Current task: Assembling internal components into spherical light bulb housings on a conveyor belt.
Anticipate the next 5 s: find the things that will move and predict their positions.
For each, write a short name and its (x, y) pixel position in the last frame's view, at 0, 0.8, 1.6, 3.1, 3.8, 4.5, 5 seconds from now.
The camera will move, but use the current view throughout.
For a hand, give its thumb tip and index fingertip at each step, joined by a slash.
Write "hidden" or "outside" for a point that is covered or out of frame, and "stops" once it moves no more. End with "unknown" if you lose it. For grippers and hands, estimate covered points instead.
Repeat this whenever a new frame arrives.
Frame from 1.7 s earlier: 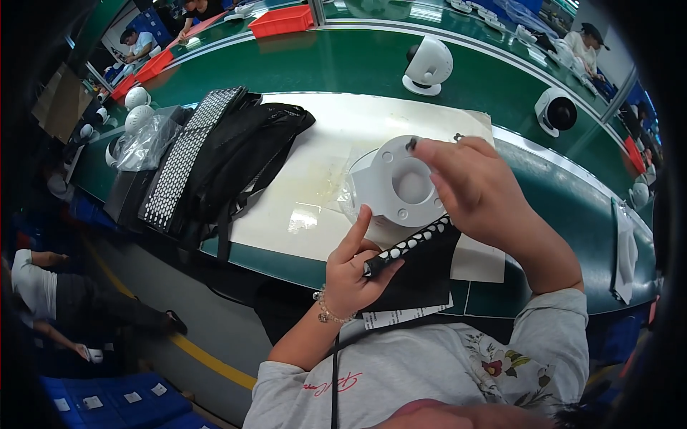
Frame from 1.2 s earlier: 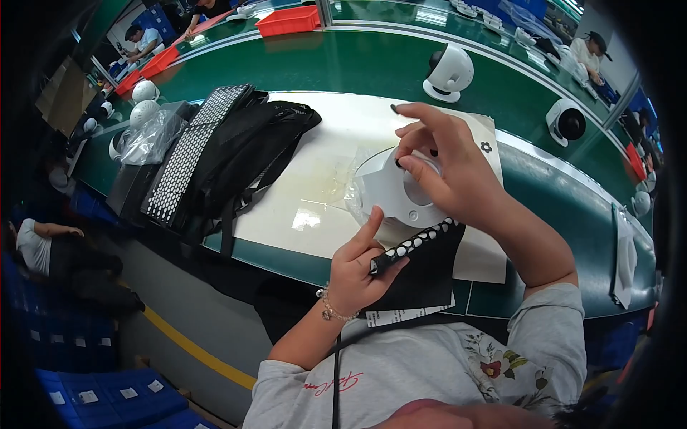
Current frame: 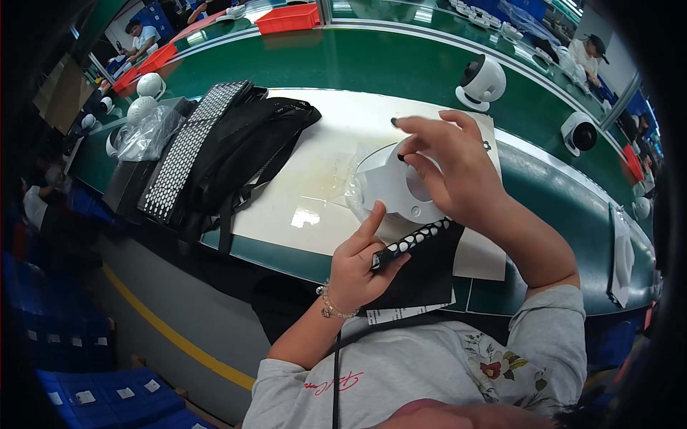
black sheet of adhesive foot pads: (419, 266) (417, 269) (408, 281) (418, 263) (413, 261) (419, 271) (414, 271)
white spherical housing with ring base: (399, 182) (399, 182) (399, 182) (436, 75) (508, 85) stops
white spherical housing with ring base: (481, 82) (481, 82) (481, 82) (481, 82) (481, 82) (468, 141) (397, 183)
left hand: (402, 257)/(385, 254) (400, 251)/(397, 237) (388, 252)/(390, 242) (396, 259)/(386, 252) (387, 261)/(378, 254) (420, 257)/(411, 246) (404, 254)/(398, 241)
right hand: (421, 161)/(404, 124) (435, 219)/(430, 208) (404, 253)/(400, 243) (444, 60)/(446, 56) (530, 126)/(540, 124) (519, 113)/(516, 90) (449, 193)/(456, 142)

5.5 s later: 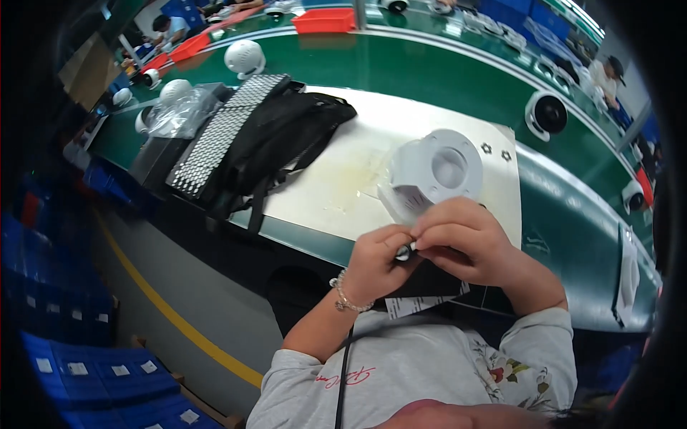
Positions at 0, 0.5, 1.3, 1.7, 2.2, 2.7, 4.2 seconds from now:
black sheet of adhesive foot pads: (427, 277) (417, 277) (425, 265) (427, 255) (420, 257) (443, 257) (433, 263)
left hand: (421, 254)/(417, 239) (413, 253)/(409, 245) (418, 244)/(414, 233) (412, 245)/(404, 234) (413, 245)/(405, 237) (426, 249)/(420, 237) (427, 242)/(423, 228)
right hand: (429, 250)/(425, 241) (422, 250)/(426, 241) (432, 232)/(453, 194) (462, 218)/(480, 145) (453, 238)/(453, 208) (475, 153)/(479, 102) (448, 210)/(450, 203)

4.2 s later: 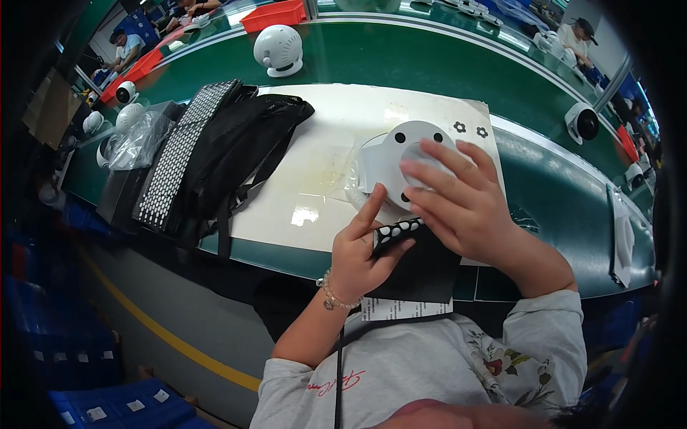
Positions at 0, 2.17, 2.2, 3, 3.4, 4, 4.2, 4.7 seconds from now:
black sheet of adhesive foot pads: (415, 265) (429, 259) (431, 258) (410, 249) (410, 249) (416, 267) (414, 270) (399, 258)
white spherical housing with ring base: (406, 167) (463, 52) (473, 52) (510, 68) stops
white spherical housing with ring base: (278, 49) (278, 49) (278, 49) (372, 38) (404, 66) (409, 170) stops
left hand: (405, 243)/(399, 228) (408, 249)/(403, 240) (410, 249)/(405, 240) (390, 237)/(381, 227) (391, 238)/(382, 232) (388, 263)/(374, 253) (392, 265)/(374, 250) (368, 256)/(353, 241)
right hand: (424, 209)/(425, 200) (457, 73)/(460, 72) (463, 77)/(467, 76) (355, 88)/(360, 70) (410, 60)/(416, 55) (468, 172)/(463, 122) (459, 252)/(462, 199) (451, 228)/(444, 205)

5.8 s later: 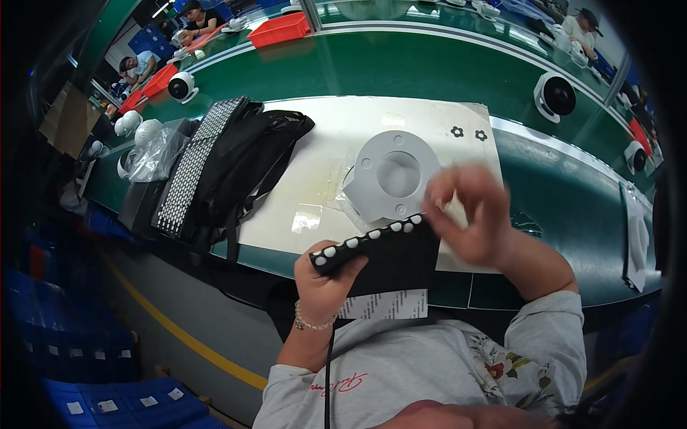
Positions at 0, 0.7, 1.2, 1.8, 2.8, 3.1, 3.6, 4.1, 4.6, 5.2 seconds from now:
black sheet of adhesive foot pads: (386, 261) (411, 262) (410, 263) (407, 263) (415, 254) (412, 253) (407, 265) (410, 266) (402, 264) (400, 262)
white spherical housing with ring base: (391, 178) (391, 178) (391, 178) (391, 178) (391, 178) (391, 178) (390, 147) (498, 66) (513, 75) (586, 93)
left hand: (364, 256)/(352, 252) (392, 254)/(381, 249) (393, 251)/(386, 243) (393, 245)/(388, 226) (394, 244)/(383, 216) (391, 243)/(382, 222) (383, 257)/(377, 251) (384, 260)/(377, 254) (381, 254)/(372, 219) (378, 252)/(373, 223)
right hand: (430, 208)/(443, 176) (414, 163)/(386, 124) (393, 168)/(363, 139) (412, 216)/(411, 204) (441, 188)/(441, 184) (443, 198)/(443, 175) (410, 96)/(410, 106) (488, 90)/(495, 90) (497, 108)/(499, 108) (491, 99)/(491, 97)

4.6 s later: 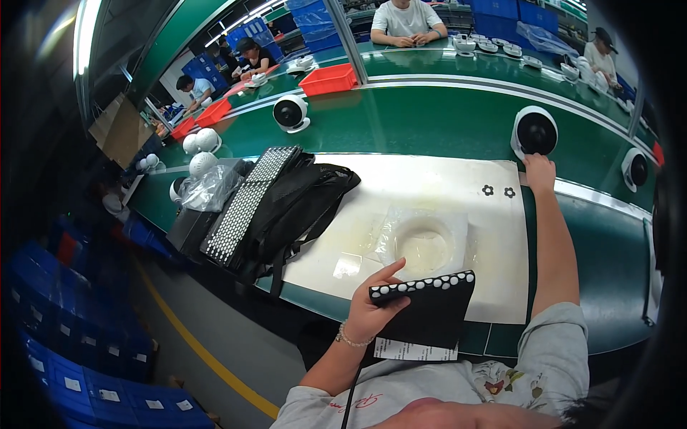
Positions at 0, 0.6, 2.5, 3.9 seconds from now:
white spherical housing with ring base: (534, 133) (619, 164) stops

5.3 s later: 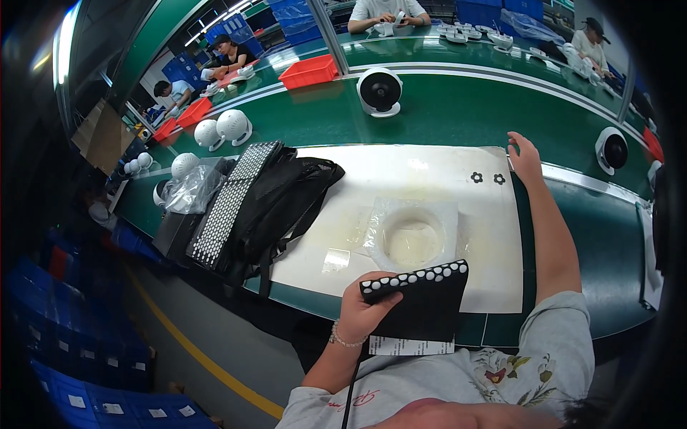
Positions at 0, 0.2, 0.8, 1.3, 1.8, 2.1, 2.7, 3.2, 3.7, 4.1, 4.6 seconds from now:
black sheet of adhesive foot pads: (421, 301) (421, 301) (422, 303) (423, 299) (422, 295) (422, 296) (409, 299) (405, 301) (405, 299) (404, 301) (416, 309)
white spherical housing with ring base: (379, 91) (379, 91) (379, 91) (379, 91) (417, 99) (408, 143) (414, 223) stops
left hand: (398, 298)/(394, 278) (398, 298)/(394, 278) (400, 297)/(397, 279) (402, 298)/(396, 282) (404, 294)/(399, 281) (404, 293)/(397, 283) (385, 294)/(375, 284) (380, 302)/(372, 289) (383, 299)/(375, 287) (384, 299)/(378, 289) (405, 306)/(392, 303)

